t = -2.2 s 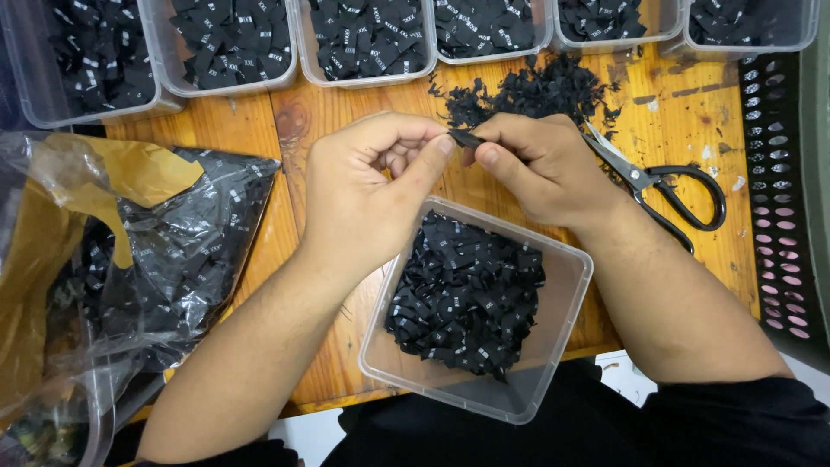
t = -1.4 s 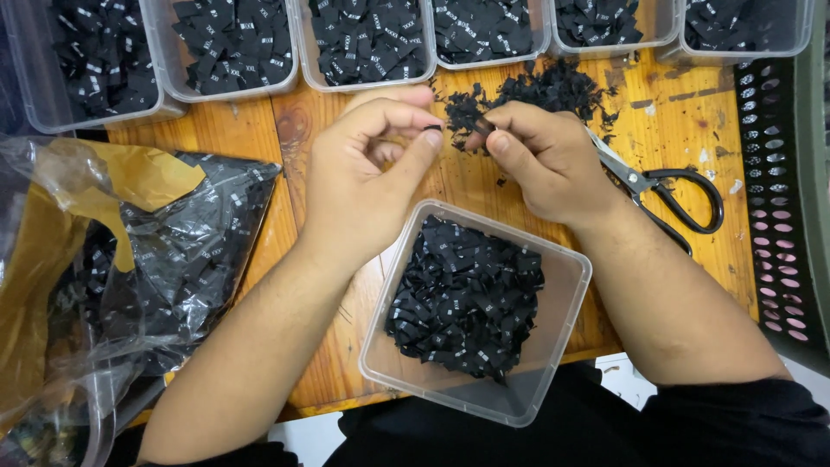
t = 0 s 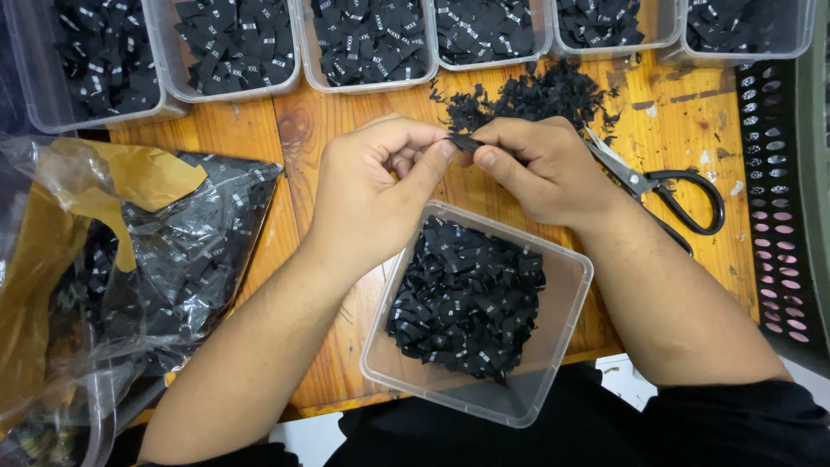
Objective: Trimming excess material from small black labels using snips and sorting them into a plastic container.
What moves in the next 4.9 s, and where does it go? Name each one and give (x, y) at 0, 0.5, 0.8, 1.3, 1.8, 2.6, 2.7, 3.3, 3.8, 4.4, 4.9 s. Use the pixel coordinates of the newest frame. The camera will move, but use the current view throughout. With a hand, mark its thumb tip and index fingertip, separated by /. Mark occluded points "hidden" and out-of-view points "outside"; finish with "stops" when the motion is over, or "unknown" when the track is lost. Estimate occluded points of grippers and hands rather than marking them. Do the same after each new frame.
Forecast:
small black thread snips: (472, 143) (472, 137) (471, 142) (473, 137) (488, 116) (485, 119) (485, 119) (483, 123) (487, 112) (487, 117) (485, 119)
left hand: (449, 146)/(453, 146) (450, 145)/(456, 144) (449, 149)/(454, 145) (449, 148)/(460, 143) (442, 144)/(445, 116) (367, 107)/(365, 42) (325, 88)/(299, 15) (303, 61)/(273, 56) (444, 200)/(444, 212) (448, 264)/(457, 275) (483, 235)/(470, 241)
right hand: (480, 154)/(465, 155) (486, 147)/(466, 152) (481, 153)/(468, 155) (483, 145)/(466, 154) (504, 124)/(477, 139) (499, 126)/(471, 138) stops

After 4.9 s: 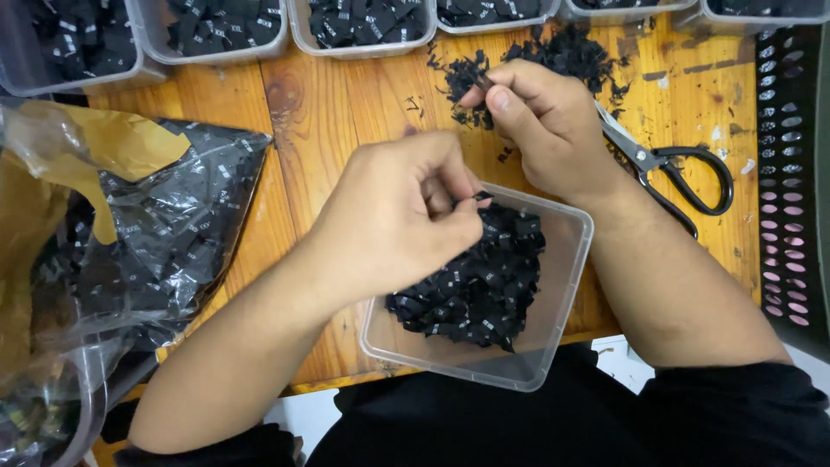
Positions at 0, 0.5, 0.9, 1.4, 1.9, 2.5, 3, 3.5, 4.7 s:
small black thread snips: (484, 84) (469, 91) (465, 98) (464, 101) (464, 96) (465, 99) (465, 93) (464, 100) (467, 111)
small black label: (481, 196) (413, 68) (430, 83) (435, 90) (436, 90) (434, 88) (439, 90) (441, 92) (439, 100)
left hand: (478, 209)/(464, 215) (413, 79)/(416, 68) (432, 90)/(433, 86) (435, 96)/(438, 94) (436, 96)/(438, 95) (434, 94)/(439, 90) (439, 95)/(440, 90) (438, 102)/(440, 97) (436, 102)/(439, 108)
right hand: (496, 91)/(467, 101) (482, 101)/(458, 105) (473, 109)/(457, 109) (470, 112)/(454, 109) (474, 105)/(458, 114) (473, 109)/(457, 115) (475, 103)/(460, 113) (472, 111)/(455, 111) (470, 120)/(455, 116)

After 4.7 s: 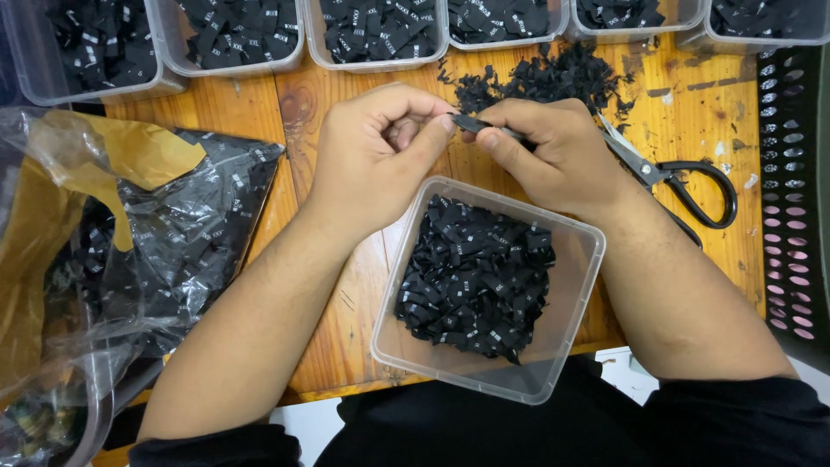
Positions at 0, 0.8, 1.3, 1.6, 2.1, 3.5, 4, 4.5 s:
small black thread snips: (477, 126) (481, 121) (481, 117) (481, 116) (482, 112) (482, 104) (477, 111) (476, 112)
left hand: (448, 117)/(451, 123) (444, 111)/(449, 112) (446, 113)/(448, 113) (446, 114)/(450, 111) (447, 113)/(453, 105) (441, 103)/(449, 87) (449, 108)/(454, 93) (451, 111)/(454, 97)
right hand: (480, 135)/(465, 131) (483, 132)/(473, 122) (482, 126)/(470, 120) (482, 126)/(470, 117) (483, 122)/(474, 116) (491, 115)/(475, 117) (485, 122)/(471, 122) (484, 122)/(470, 123)

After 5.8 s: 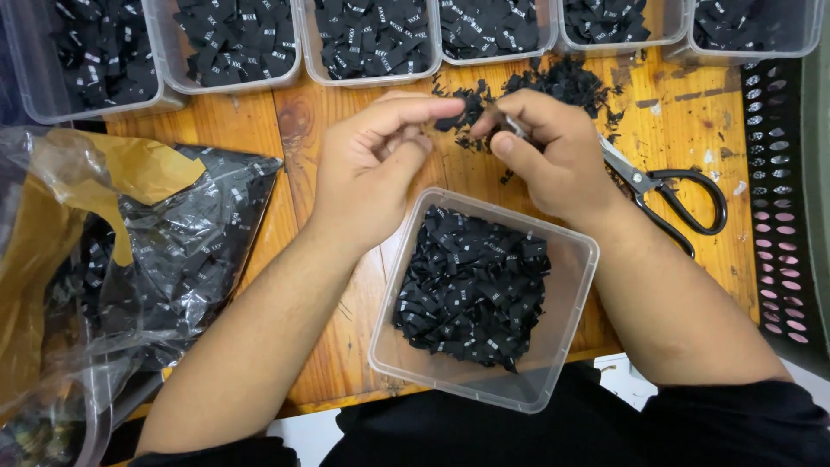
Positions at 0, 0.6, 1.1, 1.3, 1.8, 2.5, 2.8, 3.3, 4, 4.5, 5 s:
small black thread snips: (511, 125) (536, 106) (506, 148) (503, 135) (504, 128) (495, 123) (472, 122) (469, 122) stops
small black label: (447, 122) (490, 104) (467, 163) (464, 149) (463, 135) (447, 114) (446, 113) (439, 110) (441, 113) (447, 118) (448, 120)
left hand: (428, 141)/(456, 105) (452, 179)/(484, 104) (461, 158)/(463, 142) (449, 143)/(447, 124) (456, 143)/(450, 110) (438, 119)/(440, 102) (440, 119)/(442, 105) (434, 116)/(436, 106) (434, 118)/(436, 108) (438, 121)/(439, 112) (439, 123)/(440, 114)
right hand: (493, 133)/(479, 128) (494, 119)/(498, 128) (473, 166)/(481, 171) (474, 150)/(467, 144) (470, 136)/(467, 127) (484, 122)/(468, 129) (482, 125)/(466, 152) (478, 127)/(473, 153) stops

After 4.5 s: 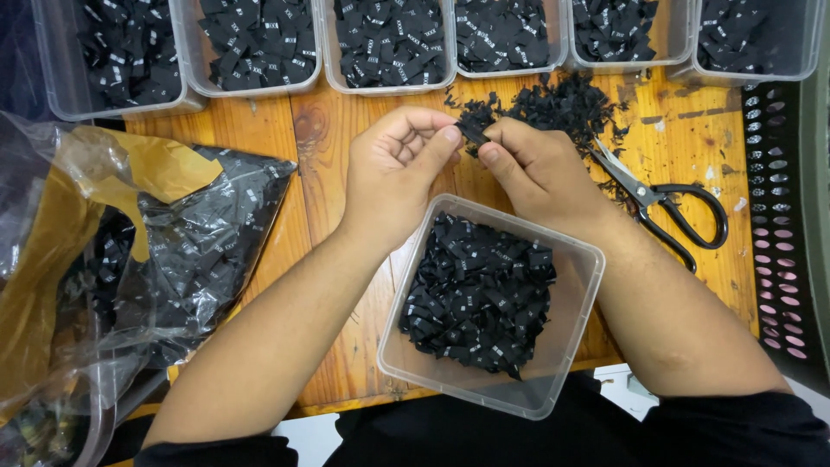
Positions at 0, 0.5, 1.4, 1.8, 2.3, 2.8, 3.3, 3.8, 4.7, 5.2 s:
small black thread snips: (477, 136) (476, 137) (476, 137) (478, 136) (478, 137) (477, 140) (499, 125) (500, 118) (513, 111) (523, 103)
left hand: (452, 131)/(453, 122) (453, 133)/(455, 124) (452, 134)/(454, 127) (450, 133)/(453, 126) (452, 136)/(456, 127) (454, 138)/(456, 130) (458, 136)/(460, 123) (455, 134)/(454, 105) (274, 87)/(263, 83) (278, 80)/(268, 80)
right hand: (489, 143)/(484, 166) (487, 142)/(485, 166) (486, 142)/(486, 167) (491, 136)/(487, 164) (489, 140)/(484, 166) (487, 144)/(485, 168) (507, 123)/(492, 158) (509, 121)/(487, 141) (528, 125)/(500, 141) (535, 121)/(505, 133)

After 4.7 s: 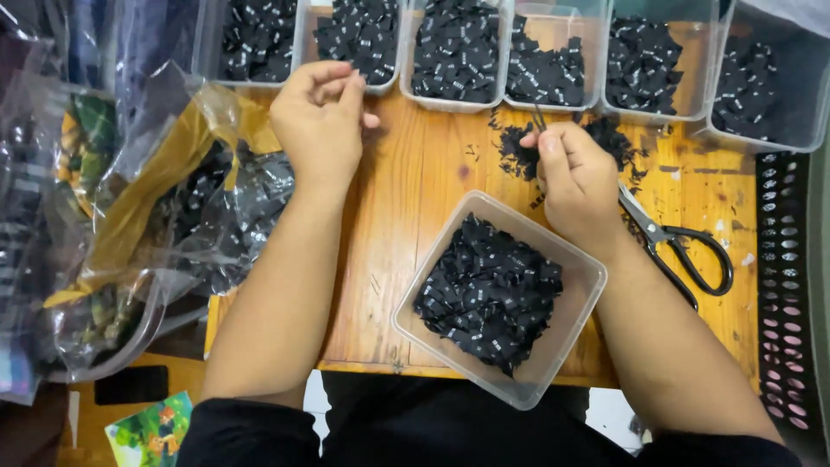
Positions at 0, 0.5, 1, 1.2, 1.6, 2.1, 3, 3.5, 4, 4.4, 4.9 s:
small black thread snips: (539, 123) (549, 119) (553, 122) (536, 145) (521, 176) (523, 178) (556, 153) (548, 203) (542, 201) (546, 199) (544, 209)
small black label: hidden hidden hidden hidden hidden hidden (518, 226) (517, 218) (505, 213) (510, 203) (510, 207)
left hand: (358, 77)/(351, 72) (361, 74)/(354, 73) (434, 128)/(444, 118) (502, 239)/(517, 239) (478, 260)/(471, 276) (483, 258)/(472, 278) (512, 233)/(494, 247) (515, 226)/(505, 230) (511, 236)/(513, 211) (501, 209)/(501, 219) (507, 210)/(505, 219)
right hand: (550, 135)/(526, 148) (556, 133)/(531, 143) (562, 134)/(535, 144) (524, 149)/(543, 129) (507, 182)/(534, 171) (507, 182)/(529, 170) (527, 168)/(531, 156) (519, 221)/(518, 215) (509, 212)/(540, 217) (519, 202)/(521, 207) (511, 221)/(515, 215)

